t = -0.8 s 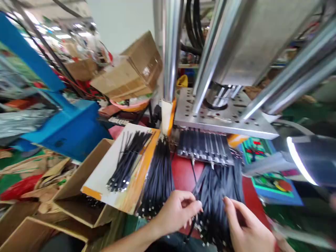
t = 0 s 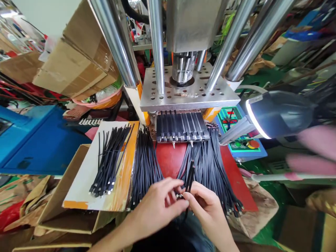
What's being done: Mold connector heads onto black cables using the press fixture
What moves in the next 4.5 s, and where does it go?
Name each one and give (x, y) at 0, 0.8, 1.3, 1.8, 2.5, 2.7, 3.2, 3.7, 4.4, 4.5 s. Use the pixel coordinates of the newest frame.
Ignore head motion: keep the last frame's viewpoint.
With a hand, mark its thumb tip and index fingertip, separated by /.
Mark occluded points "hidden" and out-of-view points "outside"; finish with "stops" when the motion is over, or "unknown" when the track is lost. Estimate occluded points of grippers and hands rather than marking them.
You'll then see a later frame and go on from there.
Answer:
small bunch of black cables: (188, 186) (183, 187) (183, 126) (185, 123) (188, 125) (187, 122) (188, 122) (181, 125) stops
left hand: (188, 206)/(187, 197) (196, 174)/(189, 186) (177, 117)/(178, 118) (185, 143)/(186, 136) (191, 135)/(187, 123) (186, 123)/(185, 115) (183, 123)/(182, 119) (154, 167)/(149, 172) (183, 209)/(174, 224) (187, 215)/(175, 229)
right hand: (183, 191)/(190, 210) (178, 194)/(184, 210) (187, 128)/(198, 137) (183, 118)/(190, 125) (193, 122)/(187, 117) (190, 117)/(185, 112) (195, 116)/(188, 114) (196, 176)/(199, 184) (179, 222)/(186, 238) (177, 229)/(185, 241)

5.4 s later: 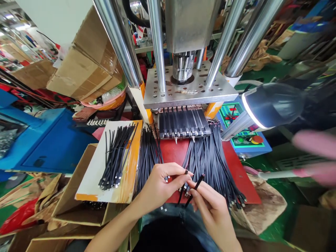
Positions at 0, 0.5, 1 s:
pair of black cables: (188, 188) (187, 180) (194, 147)
left hand: (192, 175)/(194, 183) (198, 177)/(192, 181) (192, 122)/(187, 128)
right hand: (191, 191)/(182, 190) (185, 185)/(185, 199) (192, 169)/(198, 179)

